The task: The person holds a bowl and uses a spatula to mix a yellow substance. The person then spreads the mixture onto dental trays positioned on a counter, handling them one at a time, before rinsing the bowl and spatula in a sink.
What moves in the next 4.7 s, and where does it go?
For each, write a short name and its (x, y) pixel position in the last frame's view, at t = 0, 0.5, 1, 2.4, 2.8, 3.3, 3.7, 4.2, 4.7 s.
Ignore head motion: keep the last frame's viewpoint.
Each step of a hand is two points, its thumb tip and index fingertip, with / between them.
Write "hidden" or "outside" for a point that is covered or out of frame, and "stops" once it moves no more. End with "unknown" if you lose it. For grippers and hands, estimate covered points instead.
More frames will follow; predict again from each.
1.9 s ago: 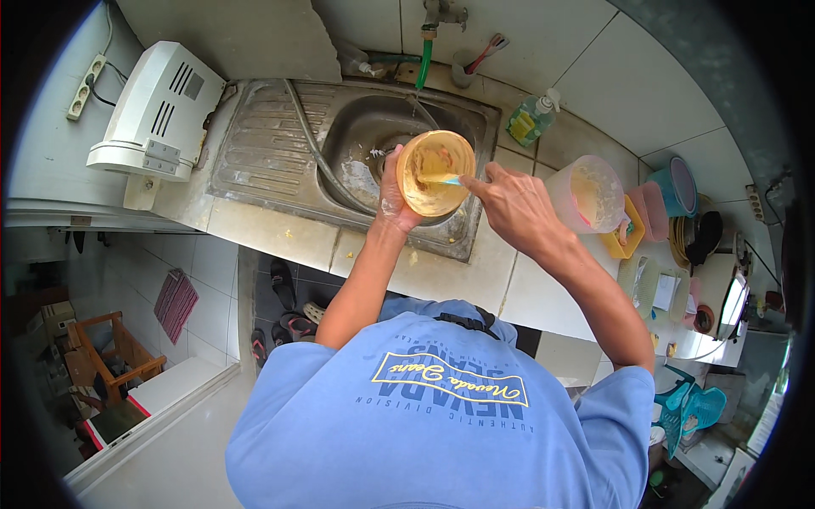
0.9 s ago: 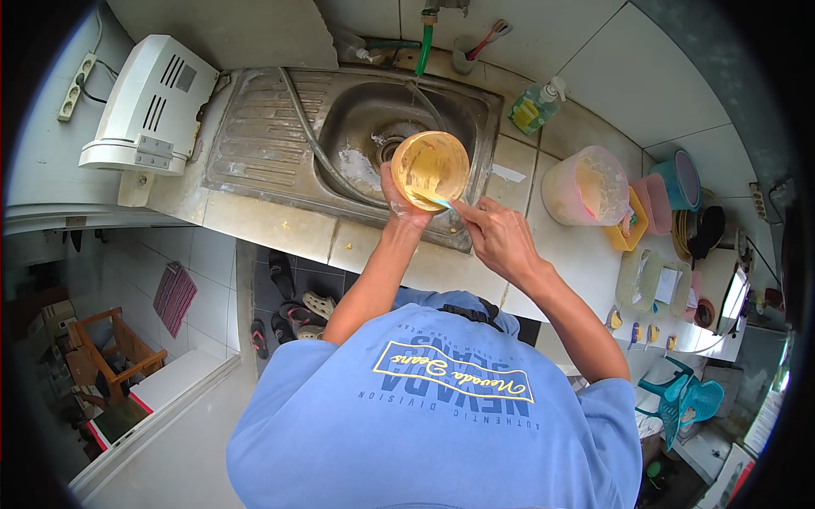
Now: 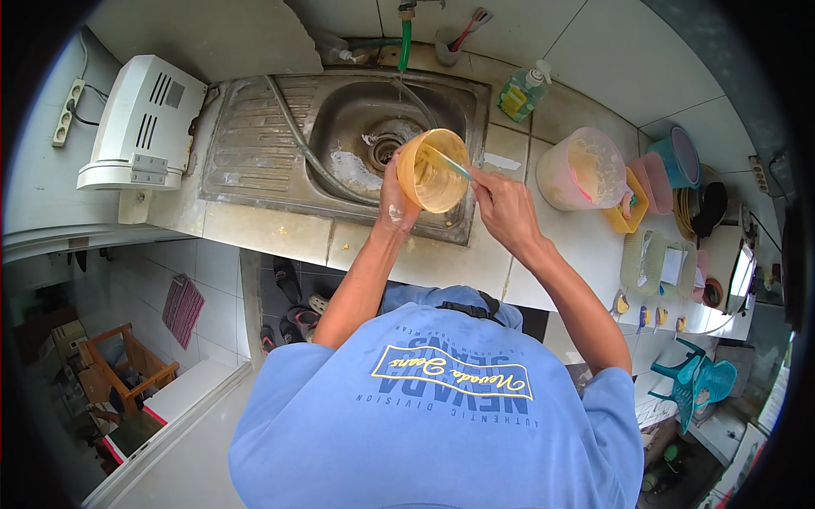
orange mixing bowl: (433, 171) (449, 182) (445, 150) (427, 144) (426, 138) (438, 143) (440, 146) (445, 162) (447, 166)
light blue spatula: (457, 168) (481, 145) (468, 172) (458, 178) (482, 180) (481, 173) (515, 192) (485, 176) (482, 183)
left hand: (390, 149)/(417, 137) (424, 136)/(458, 154) (401, 121)/(449, 118) (401, 133)/(425, 122) (397, 125)/(423, 110) (412, 132)/(438, 120) (400, 127)/(430, 112) (399, 141)/(432, 125) (401, 142)/(434, 128)
right hand: (474, 188)/(462, 169) (511, 143)/(492, 135) (511, 179)/(483, 153) (478, 205)/(482, 178) (493, 212)/(492, 182) (492, 206)/(494, 183) (536, 211)/(533, 192) (505, 194)/(498, 180) (505, 192)/(499, 185)

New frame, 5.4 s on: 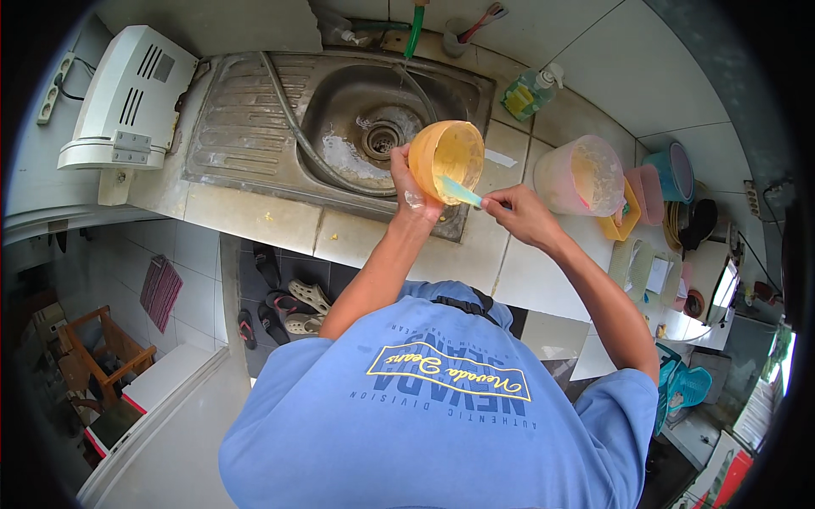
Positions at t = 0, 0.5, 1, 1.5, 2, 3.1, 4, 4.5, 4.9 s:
orange mixing bowl: (446, 162) (439, 166) (438, 167) (429, 167) (438, 169) (580, 323) (614, 383) (648, 374) (659, 360)
light blue spatula: (467, 196) (474, 162) (466, 160) (467, 165) (469, 173) (575, 353) (609, 401) (638, 386) (663, 373)
left hand: (408, 143)/(438, 128) (404, 147)/(431, 129) (399, 147)/(427, 133) (390, 141)/(422, 130) (399, 143)/(432, 131) (588, 300)/(600, 304) (625, 364)/(626, 374) (657, 353)/(657, 362) (665, 339)/(667, 345)
right hand: (498, 185)/(499, 186) (482, 184)/(488, 191) (486, 172)/(494, 173) (481, 177)/(483, 174) (494, 199)/(481, 179) (579, 364)/(574, 368) (612, 411)/(607, 413) (638, 392)/(634, 388) (663, 384)/(666, 375)

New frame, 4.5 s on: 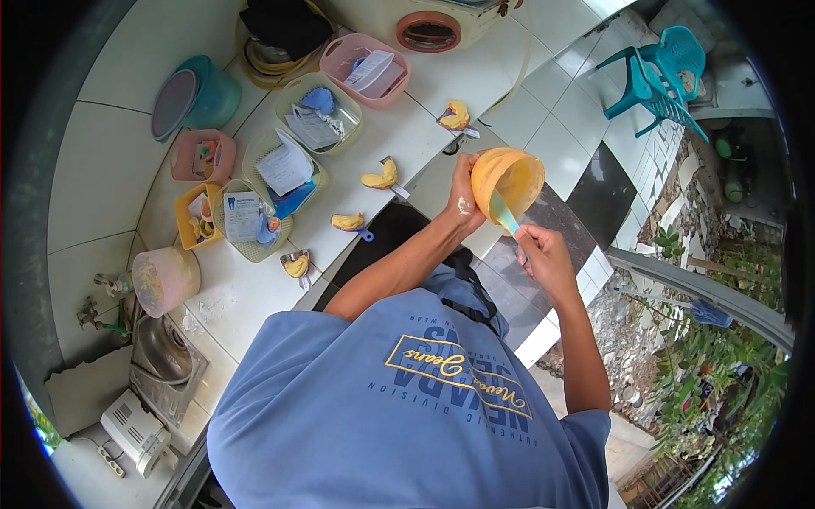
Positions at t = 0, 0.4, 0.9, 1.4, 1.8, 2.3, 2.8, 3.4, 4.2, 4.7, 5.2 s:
orange mixing bowl: (507, 185) (502, 144) (497, 129) (474, 122) (482, 146) (445, 122) (453, 132) (433, 141) (403, 157) (401, 155) (393, 155)
light blue spatula: (508, 221) (518, 159) (522, 97) (513, 131) (495, 100) (477, 132) (479, 140) (463, 155) (444, 177) (436, 158) (422, 126)
left hand: (475, 150)/(502, 151) (461, 120)/(487, 113) (454, 107)/(470, 101) (426, 110)/(454, 100) (439, 114)/(468, 115) (377, 126)/(419, 88) (403, 134)/(426, 105) (386, 152)/(400, 123) (359, 168)/(375, 134) (361, 166)/(374, 137) (353, 170)/(363, 141)
right hand: (516, 231)/(508, 230) (545, 169)/(532, 152) (544, 105)/(529, 95) (543, 123)/(525, 111) (524, 77)/(500, 77) (524, 109)/(484, 108) (515, 124)/(487, 117) (475, 143)/(475, 143) (455, 150)/(459, 154) (445, 140)/(452, 143) (443, 140)/(454, 143)

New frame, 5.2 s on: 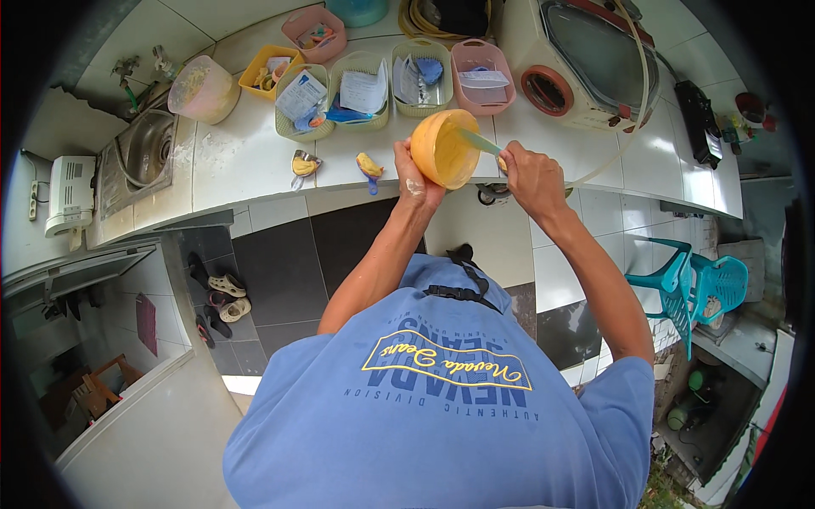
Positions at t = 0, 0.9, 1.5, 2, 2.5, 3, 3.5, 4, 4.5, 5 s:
orange mixing bowl: (444, 149) (450, 156) (443, 150) (468, 170) (469, 136) (465, 137) (468, 144) (461, 141) (471, 141) (497, 135)
light blue spatula: (484, 146) (474, 144) (465, 159) (491, 163) (509, 171) (501, 135) (500, 145) (466, 185) (482, 168) (502, 180)
left hand: (408, 133)/(433, 121) (409, 142)/(432, 133) (401, 129)/(435, 114) (441, 114)/(472, 133) (404, 96)/(462, 99) (403, 96)/(461, 95) (424, 108)/(468, 105) (423, 108)/(459, 104) (434, 110)/(470, 108) (455, 107)/(484, 98)
right hand: (489, 169)/(495, 179) (499, 156)/(496, 148) (483, 182)/(477, 163) (523, 160)/(507, 145) (563, 186)/(542, 167) (549, 171)/(521, 135) (539, 178)/(519, 143) (477, 196)/(472, 187) (509, 192)/(504, 169) (516, 188)/(504, 187)

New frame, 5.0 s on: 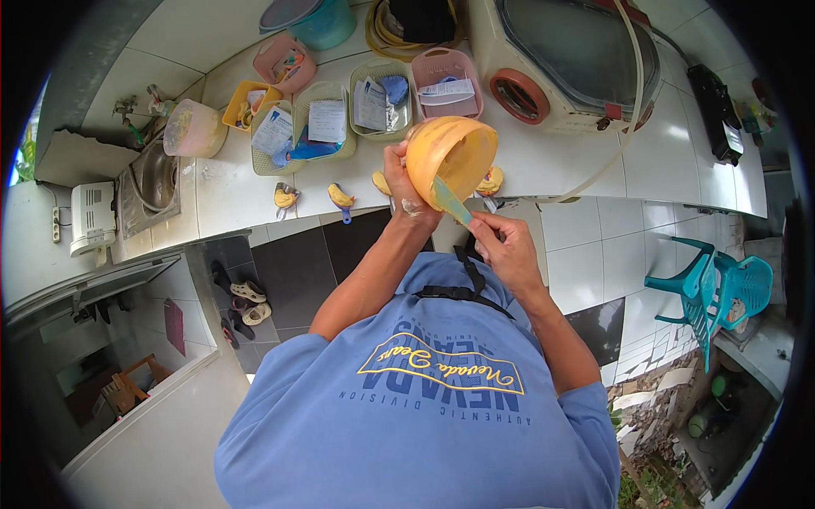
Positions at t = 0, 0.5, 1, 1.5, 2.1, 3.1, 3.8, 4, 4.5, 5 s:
orange mixing bowl: (451, 160) (452, 156) (426, 109) (420, 109) (429, 116) (447, 127) (361, 162) (358, 170) (355, 173) (363, 166)
light blue spatula: (458, 210) (509, 189) (502, 198) (500, 171) (464, 158) (464, 189) (520, 214) (515, 212) (512, 206) (508, 208)
left hand: (399, 138)/(436, 120) (405, 146)/(440, 123) (372, 97)/(411, 76) (367, 91)/(407, 69) (376, 100)/(409, 84) (398, 93)/(434, 87) (327, 142)/(350, 133) (323, 150)/(347, 139) (318, 152)/(348, 141) (332, 147)/(360, 140)
right hand: (472, 219)/(463, 215) (527, 213)/(517, 200) (507, 225)/(508, 197) (515, 194)/(521, 177) (490, 174)/(484, 170) (478, 197)/(471, 188) (522, 227)/(530, 223) (516, 226)/(523, 220) (513, 221)/(521, 212) (506, 227)/(514, 218)

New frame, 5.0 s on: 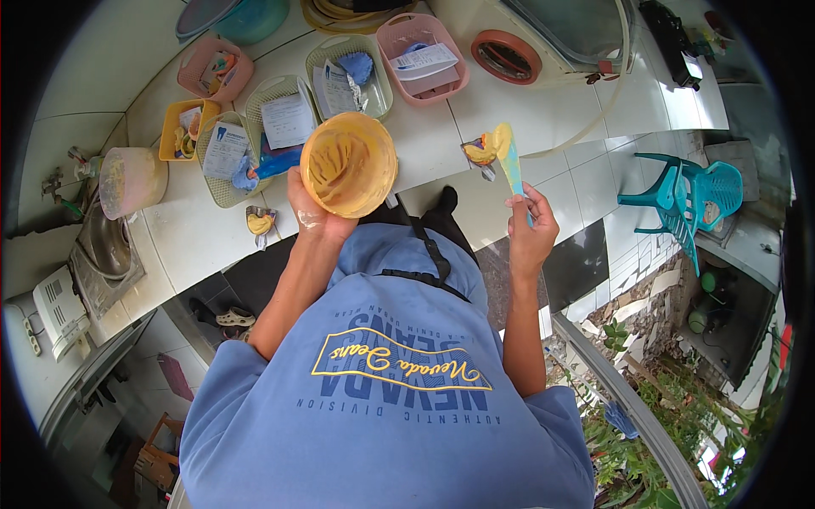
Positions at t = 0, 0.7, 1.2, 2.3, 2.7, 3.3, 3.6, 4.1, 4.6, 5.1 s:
orange mixing bowl: (348, 164) (368, 135) (337, 156) (329, 193) (332, 203) (332, 217) (331, 220) (331, 225) stops
light blue spatula: (513, 174) (523, 189) (513, 177) (516, 169) (512, 170) (524, 152) (521, 154) (519, 153) (522, 142) (518, 150)
left hand: (305, 152)/(336, 134) (332, 122)/(365, 104) (298, 146)/(333, 124) (294, 196)/(318, 165) (295, 207)/(321, 178) (299, 222)/(320, 192) (300, 225)/(318, 196) (301, 231)/(318, 203) stops
right hand: (517, 194)/(520, 183) (530, 208)/(531, 189) (525, 191)/(524, 177) (534, 180)/(527, 166) (531, 182)/(524, 170) (540, 160)/(534, 148) (536, 162)/(530, 148) (535, 162)/(527, 150) (540, 151)/(532, 139) (540, 160)/(530, 148)

